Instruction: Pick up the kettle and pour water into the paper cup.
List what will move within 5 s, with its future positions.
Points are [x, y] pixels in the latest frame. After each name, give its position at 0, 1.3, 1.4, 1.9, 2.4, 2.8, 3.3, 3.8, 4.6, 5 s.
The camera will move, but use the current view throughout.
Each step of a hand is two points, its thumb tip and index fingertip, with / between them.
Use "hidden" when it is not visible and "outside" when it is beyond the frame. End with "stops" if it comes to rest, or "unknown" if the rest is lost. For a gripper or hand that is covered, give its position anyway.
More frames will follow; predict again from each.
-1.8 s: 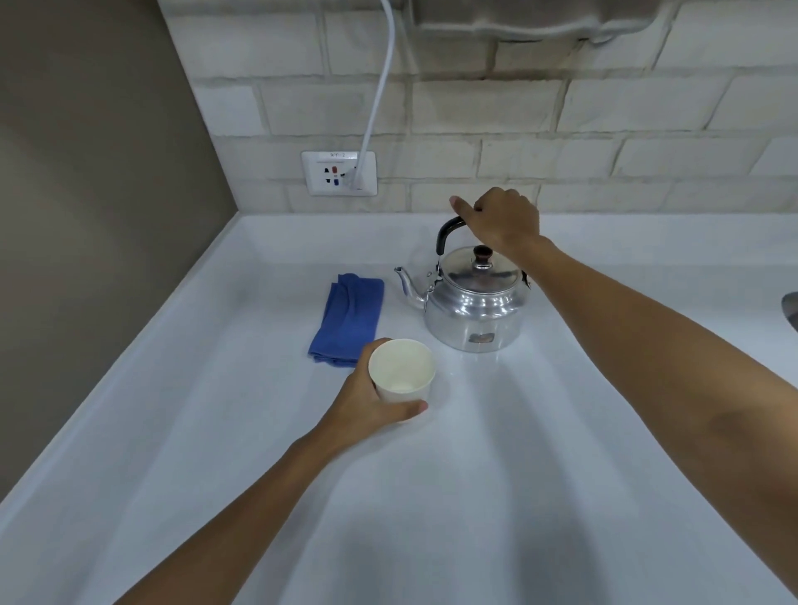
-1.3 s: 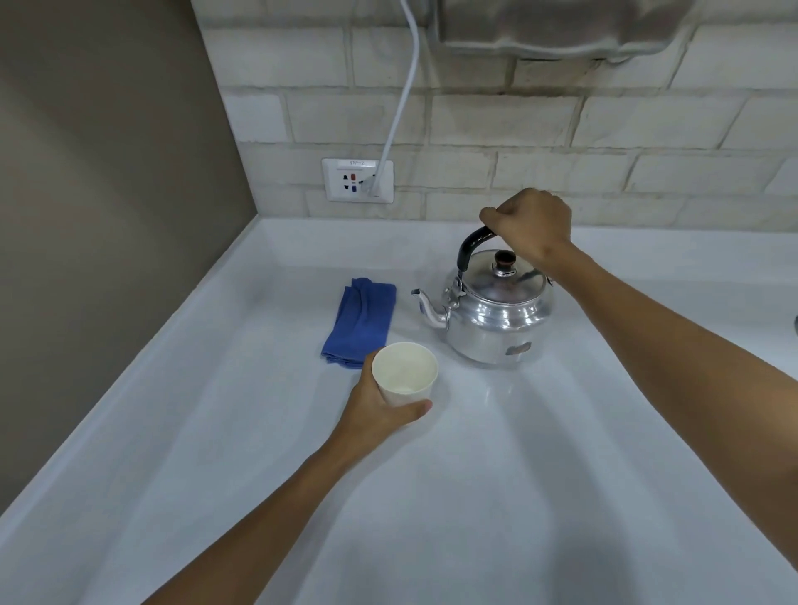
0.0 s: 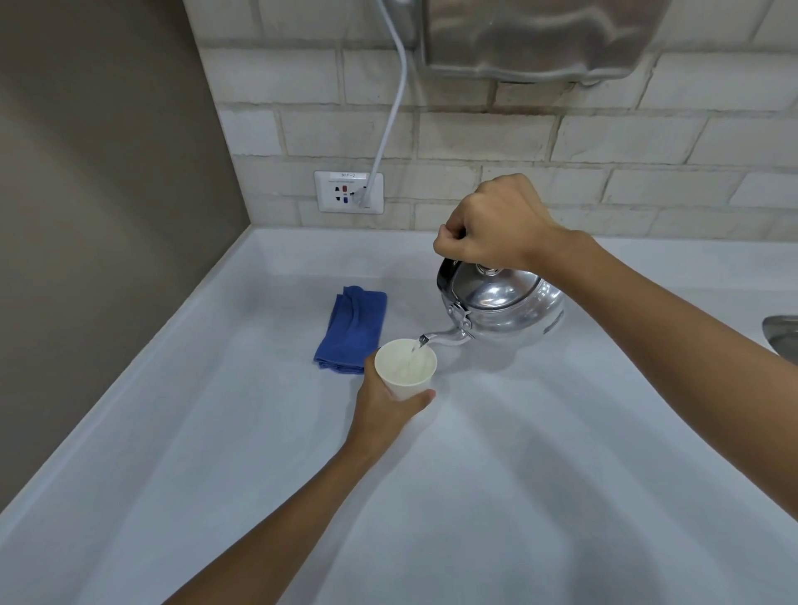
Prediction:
silver metal kettle with black handle: [501, 299] [499, 295] [500, 295] [504, 293] [508, 292] [511, 290] [512, 288] [514, 284] [508, 315] [488, 305]
right hand: [456, 230]/[486, 232] [450, 223]/[482, 227] [449, 223]/[482, 227] [455, 224]/[484, 223] [457, 219]/[490, 222] [461, 216]/[490, 222] [461, 216]/[493, 219] [462, 210]/[495, 214] [472, 234]/[509, 240] [484, 208]/[509, 228]

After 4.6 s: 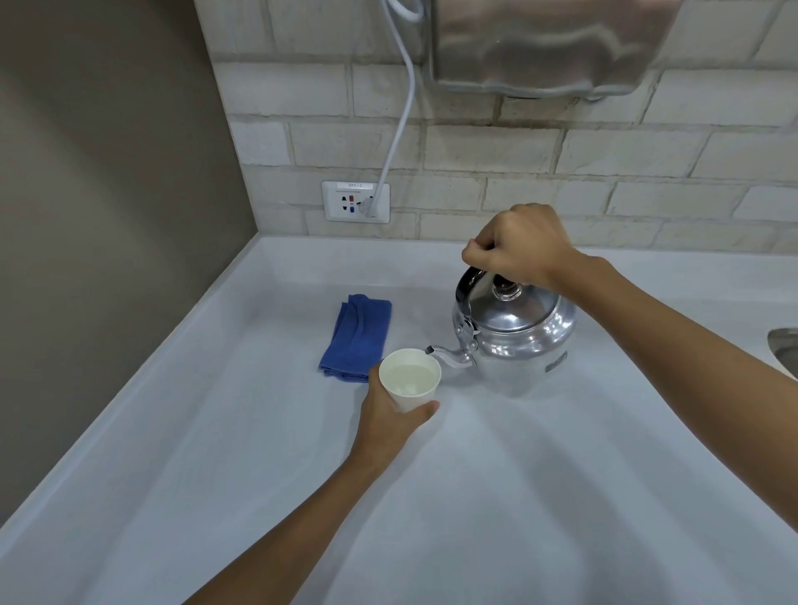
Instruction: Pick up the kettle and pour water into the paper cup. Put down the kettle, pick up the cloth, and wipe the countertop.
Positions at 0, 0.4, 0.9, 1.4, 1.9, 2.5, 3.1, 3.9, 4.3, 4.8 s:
silver metal kettle with black handle: [514, 326] [493, 315] [481, 316] stops
folded blue cloth: [357, 338] [357, 338] [357, 338] [357, 338] [357, 338] [372, 338] [376, 372] [298, 477] [296, 504] [426, 541]
left hand: [438, 404]/[395, 360] [438, 404]/[394, 360] [437, 406]/[395, 361] [436, 414]/[395, 363] [335, 338]/[324, 305] [384, 334]/[380, 312] [386, 375]/[399, 340] [320, 463]/[312, 428] [313, 484]/[305, 439] [465, 521]/[453, 472]
right hand: [478, 245]/[515, 251] [490, 220]/[515, 239] [483, 231]/[498, 247] [477, 229]/[486, 256] [462, 387]/[485, 371] [459, 395]/[485, 364] [460, 396]/[483, 367] [460, 396]/[484, 366] [461, 397]/[485, 368] [477, 394]/[493, 368]

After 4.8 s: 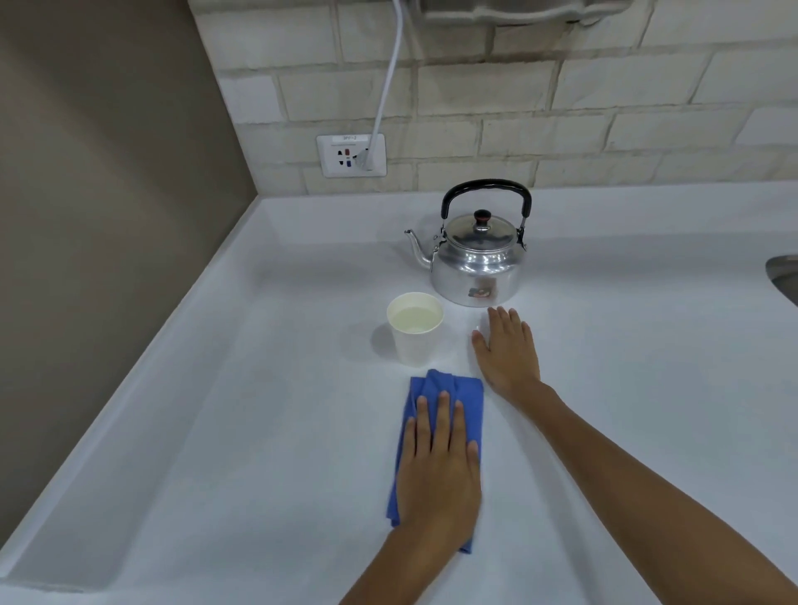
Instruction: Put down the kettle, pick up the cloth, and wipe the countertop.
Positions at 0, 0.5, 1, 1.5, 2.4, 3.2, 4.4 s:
folded blue cloth: [438, 457] [437, 456] [488, 365] [531, 349] [440, 447] [324, 426] [342, 325]
left hand: [472, 438]/[459, 399] [354, 377]/[339, 345] [354, 378]/[339, 345] [355, 378]/[340, 345] [354, 378]/[338, 347] [348, 403]/[341, 380] [354, 318]/[359, 293]
right hand: [479, 332]/[494, 308] [399, 427]/[429, 384] [460, 346]/[466, 311] [510, 327]/[518, 297] [420, 401]/[433, 360] [489, 337]/[489, 311] [487, 335]/[486, 308]

